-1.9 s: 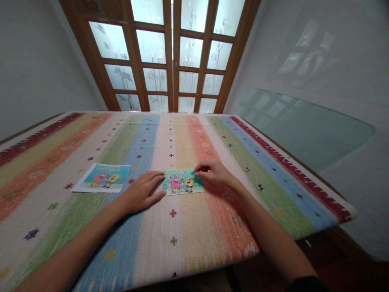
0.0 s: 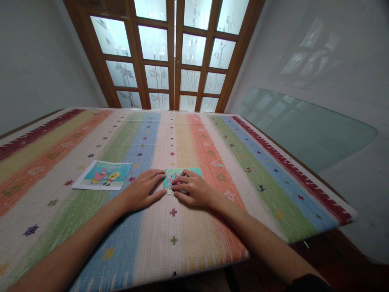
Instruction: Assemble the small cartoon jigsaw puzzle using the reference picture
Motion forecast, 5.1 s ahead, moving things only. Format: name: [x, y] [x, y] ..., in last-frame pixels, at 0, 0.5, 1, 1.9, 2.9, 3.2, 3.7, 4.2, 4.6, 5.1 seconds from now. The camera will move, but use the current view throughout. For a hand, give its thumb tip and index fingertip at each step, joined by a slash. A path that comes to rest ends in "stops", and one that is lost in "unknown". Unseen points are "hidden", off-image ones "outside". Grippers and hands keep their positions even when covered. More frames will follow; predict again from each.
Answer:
small turquoise puzzle piece: [219, 165] [219, 165] [219, 165] hidden [190, 173] [176, 174] hidden hidden hidden hidden
right hand: [174, 193]/[172, 194] [172, 194]/[171, 194] [168, 195]/[172, 195] [208, 161]/[206, 160] [192, 174]/[190, 174] [179, 177]/[175, 175] [177, 181]/[177, 181] [172, 187]/[172, 183] [170, 189]/[171, 184] [174, 184]/[170, 175]

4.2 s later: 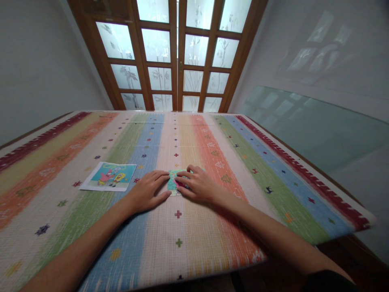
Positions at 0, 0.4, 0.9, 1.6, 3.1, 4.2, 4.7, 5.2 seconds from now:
left hand: [169, 191]/[172, 180] [169, 191]/[172, 180] [169, 191]/[172, 181] [167, 188]/[169, 175] [177, 183]/[180, 173] [166, 192]/[170, 168] [163, 194]/[167, 167] [169, 194]/[171, 166]
right hand: [177, 188]/[177, 184] [174, 191]/[176, 185] [178, 186]/[174, 176] [201, 194]/[196, 173] [198, 175]/[192, 173] [201, 190]/[195, 174] [203, 194]/[199, 167] [201, 194]/[198, 168]

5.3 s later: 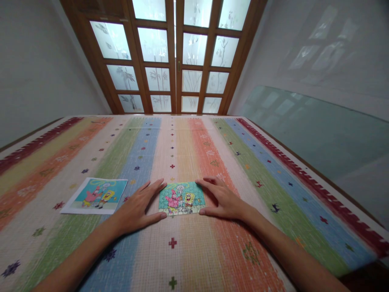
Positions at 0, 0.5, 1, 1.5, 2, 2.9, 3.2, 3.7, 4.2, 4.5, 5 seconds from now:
left hand: [163, 214]/[167, 183] [159, 215]/[163, 183] [161, 213]/[165, 184] [160, 211]/[164, 185] [160, 211]/[163, 185] [160, 211]/[164, 185] [161, 210]/[165, 186] [163, 209]/[166, 185] [162, 210]/[165, 185] [161, 211]/[164, 185] [159, 211]/[166, 198]
right hand: [200, 214]/[197, 182] [204, 211]/[200, 182] [202, 210]/[199, 182] [204, 211]/[200, 182] [202, 211]/[197, 183] [203, 210]/[199, 185] [202, 211]/[198, 185] [199, 210]/[196, 184] [200, 209]/[197, 185] [199, 210]/[197, 185] [203, 209]/[198, 194]

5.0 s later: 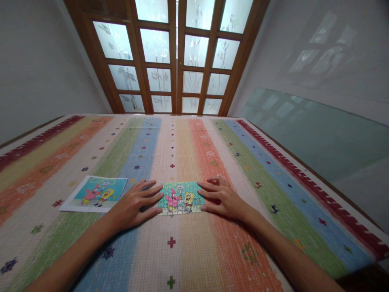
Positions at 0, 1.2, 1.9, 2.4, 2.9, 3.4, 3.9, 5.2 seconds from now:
left hand: [158, 211]/[165, 198] [159, 211]/[166, 199] [160, 211]/[168, 197] [158, 212]/[165, 198] [160, 208]/[164, 185] [162, 206]/[163, 180] [150, 189]/[154, 173] unknown
right hand: [202, 209]/[197, 194] [203, 210]/[196, 197] [201, 209]/[194, 195] [204, 209]/[198, 196] [200, 209]/[197, 185] [199, 208]/[197, 180] [203, 193]/[202, 173] [199, 193]/[194, 185]

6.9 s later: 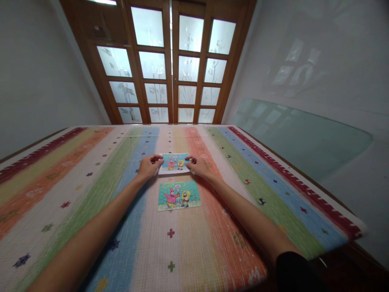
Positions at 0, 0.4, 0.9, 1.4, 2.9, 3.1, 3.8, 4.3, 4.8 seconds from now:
cartoon jigsaw puzzle: [179, 195] [179, 195] [179, 195] [179, 195] [179, 195] [178, 195] [189, 195] [212, 176] [215, 167]
left hand: [163, 161]/[163, 160] [166, 162]/[166, 163] [162, 163]/[163, 163] [164, 204]/[166, 183] [163, 199]/[168, 188] [160, 195]/[167, 188] [155, 191]/[160, 194] stops
right hand: [187, 165]/[184, 161] [187, 165]/[186, 163] [193, 166]/[191, 162] [195, 208]/[191, 185] [178, 224]/[174, 201] [175, 222]/[173, 200] [171, 222]/[168, 200] [201, 192]/[196, 179] [204, 179]/[199, 169]

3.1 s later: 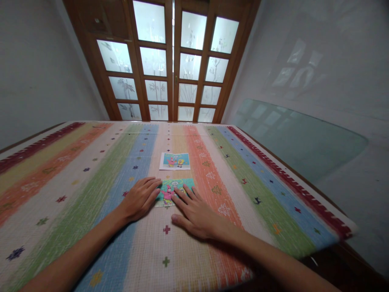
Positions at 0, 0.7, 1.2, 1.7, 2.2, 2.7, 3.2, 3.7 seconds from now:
cartoon jigsaw puzzle: [175, 192] [186, 192] [210, 174] [213, 166] [214, 167] [216, 169] stops
left hand: [157, 192]/[164, 185] [152, 188]/[157, 191] stops
right hand: [171, 219]/[170, 197] [168, 218]/[164, 197] [198, 190]/[193, 177] [201, 177]/[197, 168] [201, 178]/[199, 165] [200, 176]/[198, 166] [170, 179]/[171, 166] [155, 177]/[165, 167]

